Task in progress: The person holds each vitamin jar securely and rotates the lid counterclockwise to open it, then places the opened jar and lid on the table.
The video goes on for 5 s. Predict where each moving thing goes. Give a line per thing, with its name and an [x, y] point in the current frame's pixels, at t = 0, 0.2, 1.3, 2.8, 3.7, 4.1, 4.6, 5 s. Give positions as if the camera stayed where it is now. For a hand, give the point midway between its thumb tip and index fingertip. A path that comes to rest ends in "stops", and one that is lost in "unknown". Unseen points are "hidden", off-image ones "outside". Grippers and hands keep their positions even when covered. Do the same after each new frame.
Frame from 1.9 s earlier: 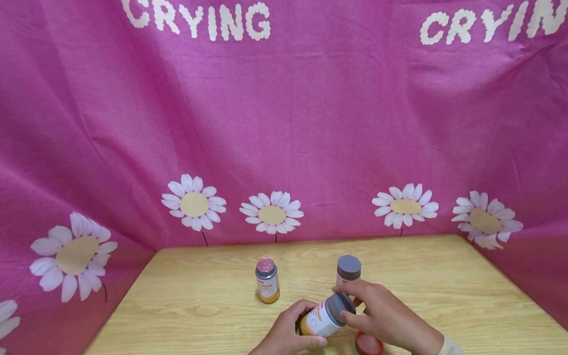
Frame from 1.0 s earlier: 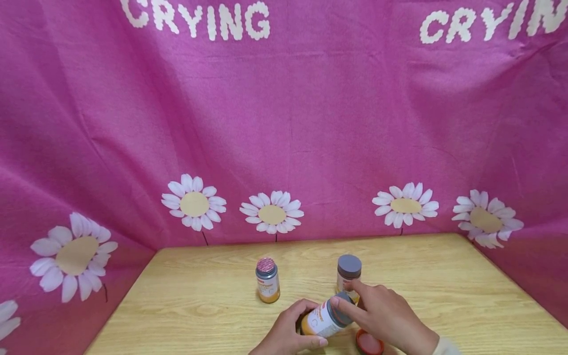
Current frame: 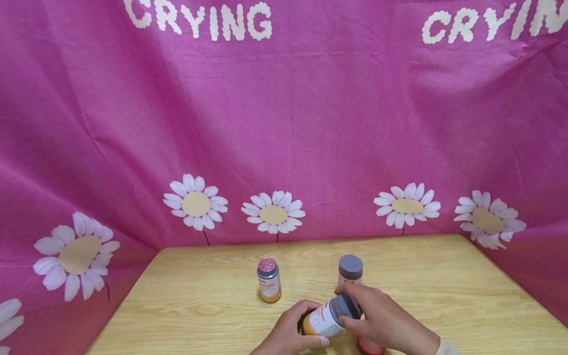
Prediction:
vitamin jar with white and yellow label: [324, 319] [324, 319] [324, 317] [310, 284] [307, 279] stops
gray lid with orange inside: [346, 308] [345, 308] [350, 301] [337, 323] [329, 343] [329, 343] [331, 345] [333, 348]
left hand: [327, 317] [327, 317] [326, 312] [316, 284] [312, 278] [310, 275] [308, 275] [306, 278]
right hand: [338, 301] [339, 302] [343, 300] [334, 318] [331, 339] [331, 341] [334, 343] [336, 346]

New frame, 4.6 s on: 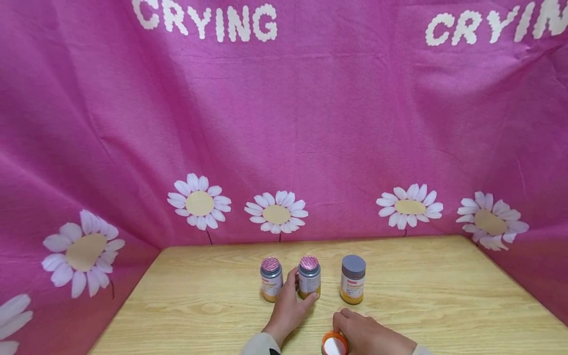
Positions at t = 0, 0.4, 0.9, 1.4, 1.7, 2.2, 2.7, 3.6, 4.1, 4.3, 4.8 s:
vitamin jar with white and yellow label: [352, 285] [352, 285] [352, 285] [352, 285] [352, 285] [352, 285] [352, 285] [329, 306] [313, 315] [313, 317] [311, 321]
gray jar lid: [353, 265] [353, 265] [353, 265] [353, 265] [353, 265] [353, 265] [353, 265] [338, 289] [326, 299] [326, 301] [326, 305]
left hand: [311, 274] [309, 277] [314, 295] [338, 287] [343, 277] [350, 273] [353, 279] [333, 298] [317, 307] [317, 310] [319, 312]
right hand: [337, 342] [339, 345] [338, 343] [358, 314] [362, 290] [357, 262] [356, 260] [335, 280] [320, 291] [321, 296] [320, 299]

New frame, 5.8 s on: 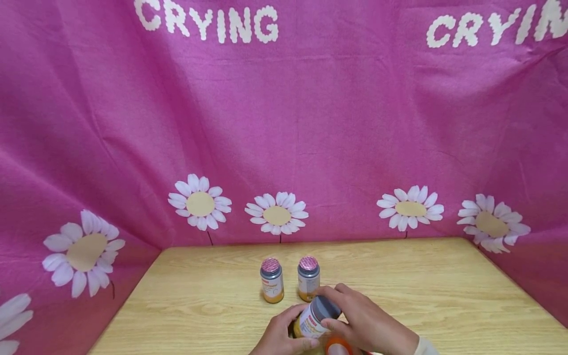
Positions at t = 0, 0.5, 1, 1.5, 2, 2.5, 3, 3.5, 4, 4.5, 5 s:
vitamin jar with white and yellow label: [311, 321] [312, 324] [312, 324] [312, 324] [312, 324] [315, 328] [319, 332] [323, 340] [321, 338] [319, 334] [319, 333]
gray jar lid: [326, 309] [330, 309] [331, 312] [331, 312] [333, 312] [334, 312] [335, 313] [335, 323] [334, 319] [335, 316] [333, 314]
left hand: [317, 314] [317, 315] [318, 315] [319, 316] [318, 315] [320, 319] [321, 324] [323, 336] [323, 329] [321, 323] [321, 324]
right hand: [318, 304] [322, 296] [329, 301] [327, 303] [330, 305] [329, 305] [331, 299] [330, 310] [328, 309] [330, 311] [330, 299]

